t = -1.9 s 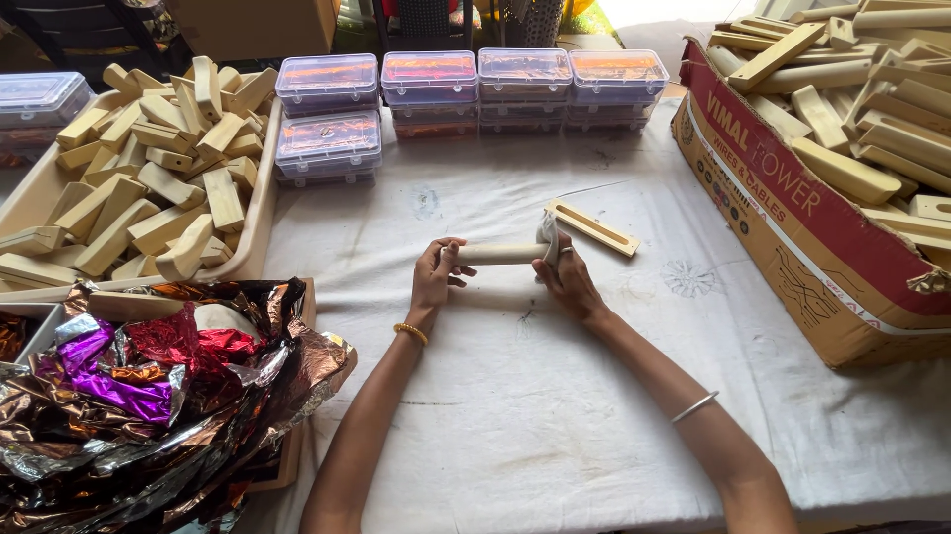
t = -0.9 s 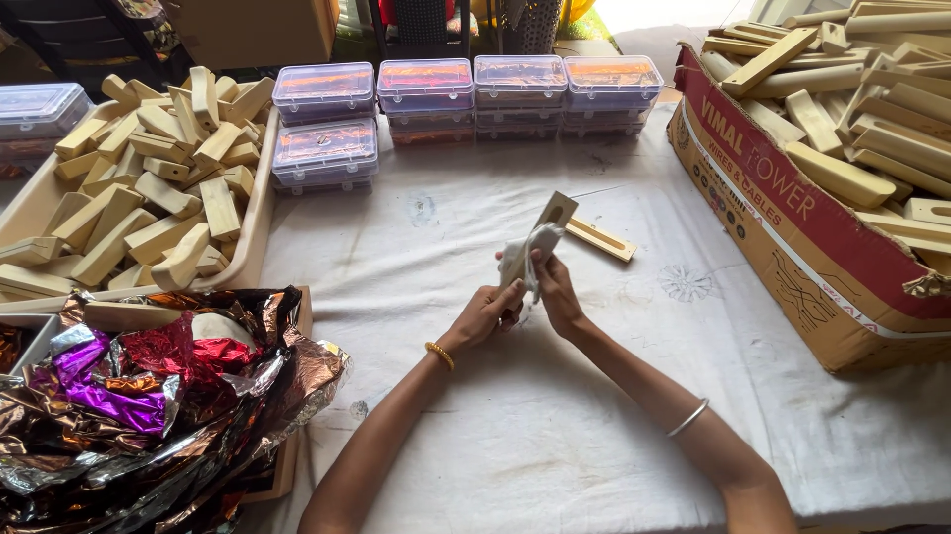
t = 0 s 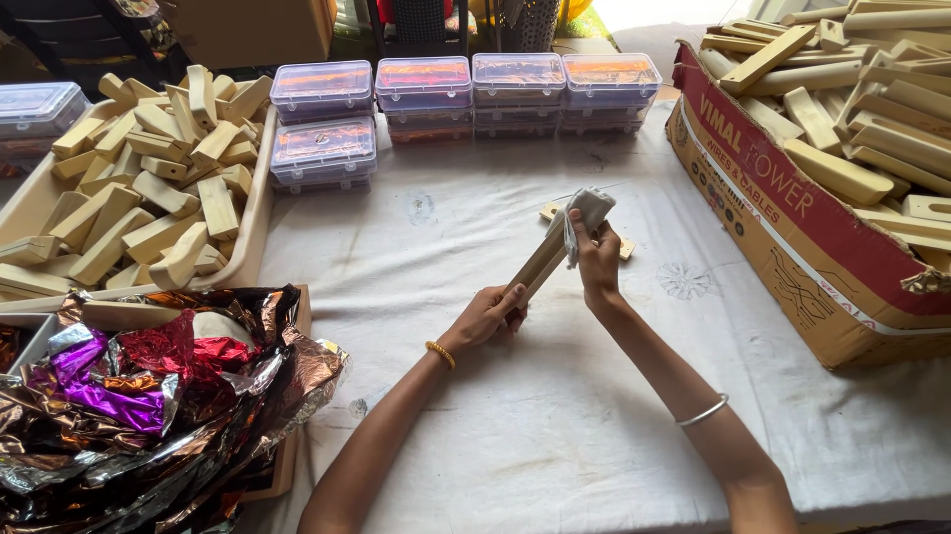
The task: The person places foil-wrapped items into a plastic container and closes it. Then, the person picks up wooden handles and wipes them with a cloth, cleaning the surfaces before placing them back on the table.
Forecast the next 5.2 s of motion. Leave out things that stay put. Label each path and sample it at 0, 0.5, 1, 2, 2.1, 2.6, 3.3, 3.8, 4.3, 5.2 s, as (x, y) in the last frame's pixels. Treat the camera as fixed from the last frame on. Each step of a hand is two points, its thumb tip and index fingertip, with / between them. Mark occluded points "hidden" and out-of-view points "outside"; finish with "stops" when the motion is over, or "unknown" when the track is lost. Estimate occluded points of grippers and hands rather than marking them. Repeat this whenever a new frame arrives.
slotted wooden handle: (547, 258) (534, 243) (562, 266) (540, 239) (544, 241) (556, 247) (561, 247) (558, 257) (569, 272) (562, 248)
gray wiping cloth: (584, 215) (527, 254) (599, 221) (529, 260) (534, 256) (540, 259) (552, 253) (552, 251) (595, 234) (546, 264)
left hand: (520, 285)/(518, 315) (518, 282)/(517, 314) (527, 287)/(518, 322) (523, 289)/(536, 319) (522, 288)/(536, 319) (521, 288)/(531, 316) (526, 291)/(540, 298) (519, 287)/(548, 324) (529, 292)/(542, 317) (525, 292)/(536, 311)
right hand: (575, 214)/(566, 225) (525, 252)/(515, 264) (614, 204)/(594, 211) (529, 249)/(518, 266) (533, 242)/(522, 259) (549, 240)/(537, 256) (552, 239)/(540, 259) (565, 240)/(549, 248) (597, 215)/(589, 225) (540, 244)/(536, 258)

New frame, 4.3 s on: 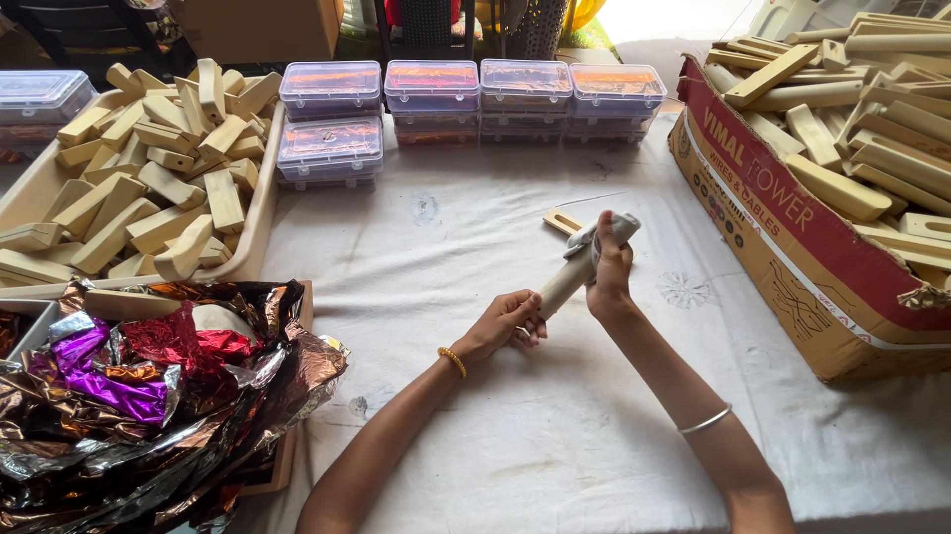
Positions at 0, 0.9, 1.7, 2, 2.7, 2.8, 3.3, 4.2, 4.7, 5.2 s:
slotted wooden handle: (574, 274) (567, 251) (562, 235) (508, 270) (522, 259) (521, 267) (535, 262) (523, 270) (520, 282) (518, 284)
gray wiping cloth: (600, 237) (551, 266) (548, 266) (527, 276) (580, 251) (574, 269) (593, 236) (571, 245) (492, 273) (519, 273)
left hand: (534, 293)/(546, 319) (529, 293)/(540, 312) (522, 287)/(530, 308) (484, 248)/(488, 258) (479, 247)/(473, 273) (486, 254)/(475, 281) (507, 260)/(494, 270) (497, 267)/(483, 270) (487, 273)/(483, 284) (502, 303)/(485, 281)
right hand: (604, 218)/(595, 228) (545, 246)/(540, 260) (533, 252)/(531, 271) (527, 276)/(537, 262) (558, 239)/(569, 228) (556, 248)/(566, 237) (586, 224)/(574, 236) (564, 238)/(562, 263) (514, 285)/(500, 262) (534, 285)/(516, 272)

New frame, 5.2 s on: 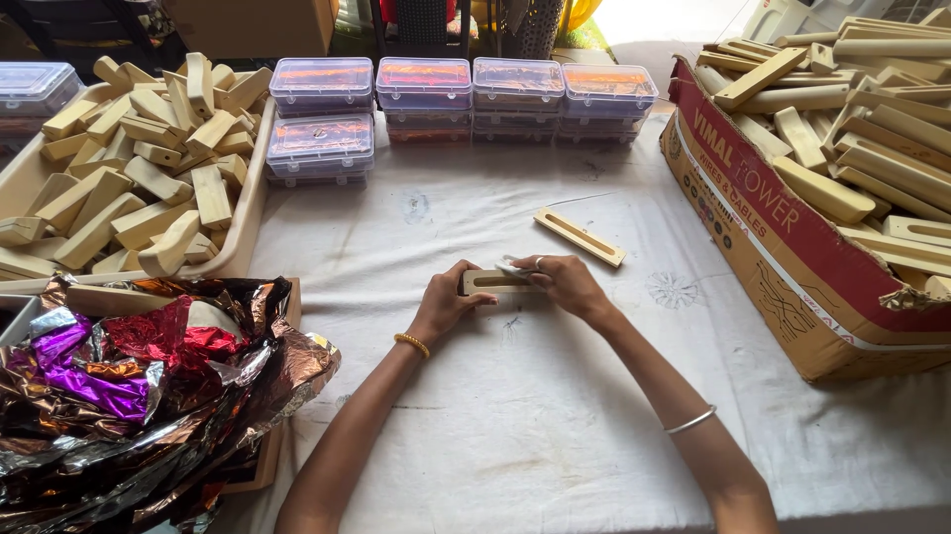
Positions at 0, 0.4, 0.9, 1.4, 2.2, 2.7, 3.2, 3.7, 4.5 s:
slotted wooden handle: (513, 280) (515, 286) (518, 285) (518, 286) (518, 280) (517, 288) (515, 283) (515, 284) (396, 232)
gray wiping cloth: (514, 270) (496, 273) (486, 277) (542, 273) (514, 271) (503, 280) (547, 277) (481, 281) (581, 243)
left hand: (497, 299)/(481, 277) (497, 308)/(481, 281) (498, 309)/(482, 277) (502, 312)/(483, 285) (501, 302)/(488, 273) (497, 294)/(485, 292) (490, 281)/(487, 281) (471, 262)/(480, 264) (407, 251)/(412, 236)
right hand: (529, 282)/(511, 269) (513, 282)/(498, 271) (501, 285)/(489, 269) (548, 278)/(532, 266) (520, 278)/(508, 263) (526, 276)/(514, 265) (551, 285)/(545, 269) (504, 299)/(476, 268) (597, 250)/(587, 231)

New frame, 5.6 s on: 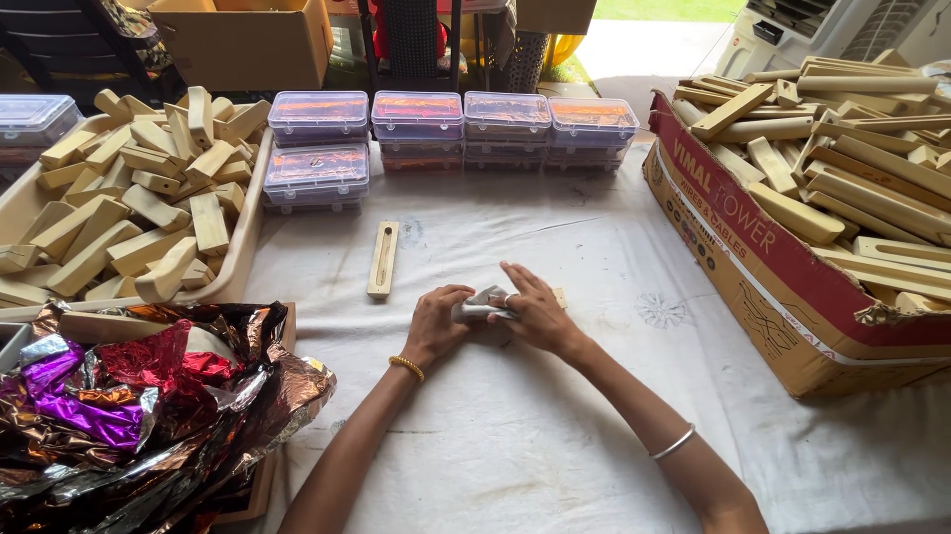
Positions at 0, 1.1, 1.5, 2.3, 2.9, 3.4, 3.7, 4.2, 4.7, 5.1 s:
gray wiping cloth: (484, 304) (490, 306) (534, 285) (525, 282) (527, 281) (541, 273) (475, 308) (553, 279) (518, 278) (526, 276)
left hand: (481, 325)/(478, 300) (478, 320)/(474, 300) (492, 323)/(474, 301) (491, 322)/(472, 303) (484, 326)/(475, 302) (483, 325)/(476, 303) (482, 325)/(472, 301) (482, 323)/(474, 301) (482, 317)/(476, 295) (480, 306)/(472, 304)
right hand: (500, 316)/(502, 303) (490, 332)/(495, 309) (513, 319)/(530, 300) (521, 297)/(531, 265) (499, 316)/(526, 268) (516, 309)/(540, 265) (472, 356)/(489, 292) (508, 323)/(552, 268) (517, 316)/(507, 278) (523, 300)/(518, 273)

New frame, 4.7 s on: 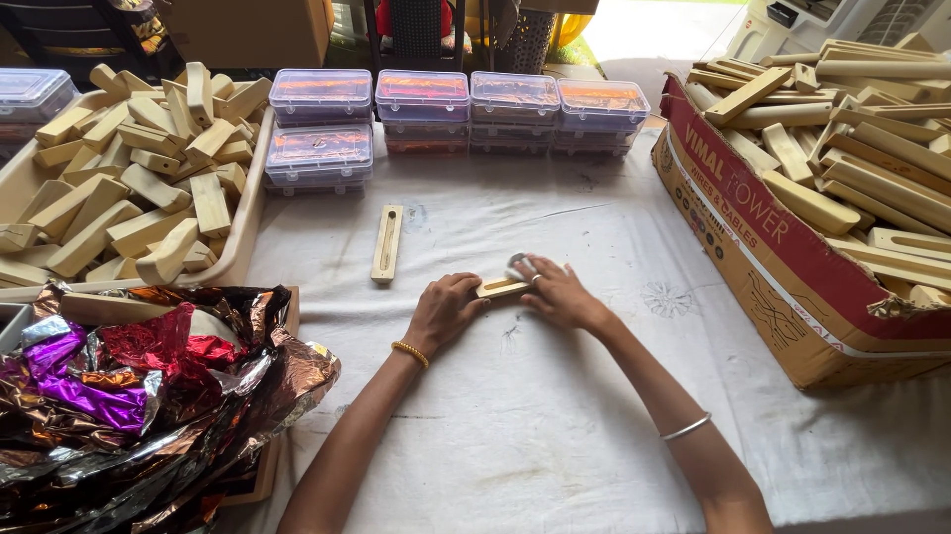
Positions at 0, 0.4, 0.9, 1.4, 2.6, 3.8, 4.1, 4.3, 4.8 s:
gray wiping cloth: (522, 266) (529, 263) (527, 257) (502, 272) (538, 264) (502, 297) (550, 255) (552, 256) (508, 277)
left hand: (484, 304)/(478, 283) (483, 293)/(475, 291) (483, 290)/(475, 292) (489, 302)/(480, 281) (488, 311)/(484, 279) (484, 301)/(487, 293) (499, 313)/(492, 293) (505, 317)/(493, 290) (478, 289)/(486, 273)
right hand: (519, 304)/(510, 266) (526, 287)/(521, 261) (538, 280)/(524, 263) (528, 287)/(507, 271) (557, 303)/(533, 262) (509, 313)/(514, 299) (554, 276)/(550, 263) (557, 263)/(562, 256) (515, 285)/(509, 275)

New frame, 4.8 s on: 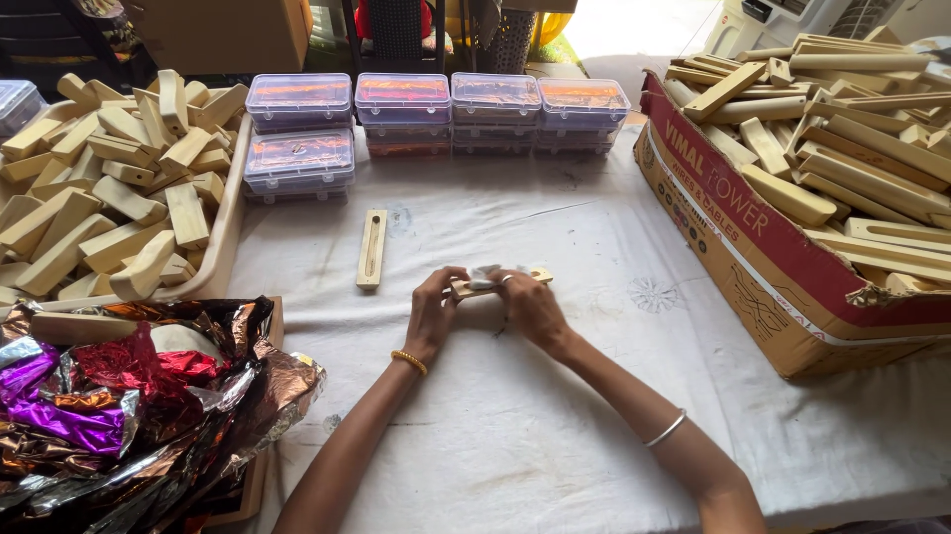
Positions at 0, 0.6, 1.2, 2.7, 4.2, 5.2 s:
gray wiping cloth: (492, 277) (547, 259) (502, 281) (473, 289) (536, 246) (534, 254)
left hand: (462, 291)/(468, 275) (475, 306)/(469, 273) (473, 305)/(462, 268) (478, 312)/(474, 261) (490, 295)/(494, 303) (499, 299)/(476, 309)
right hand: (499, 286)/(493, 276) (537, 273)/(543, 266) (501, 304)/(505, 280) (496, 295)/(493, 279) (546, 240)/(543, 248) (548, 243)/(543, 262)

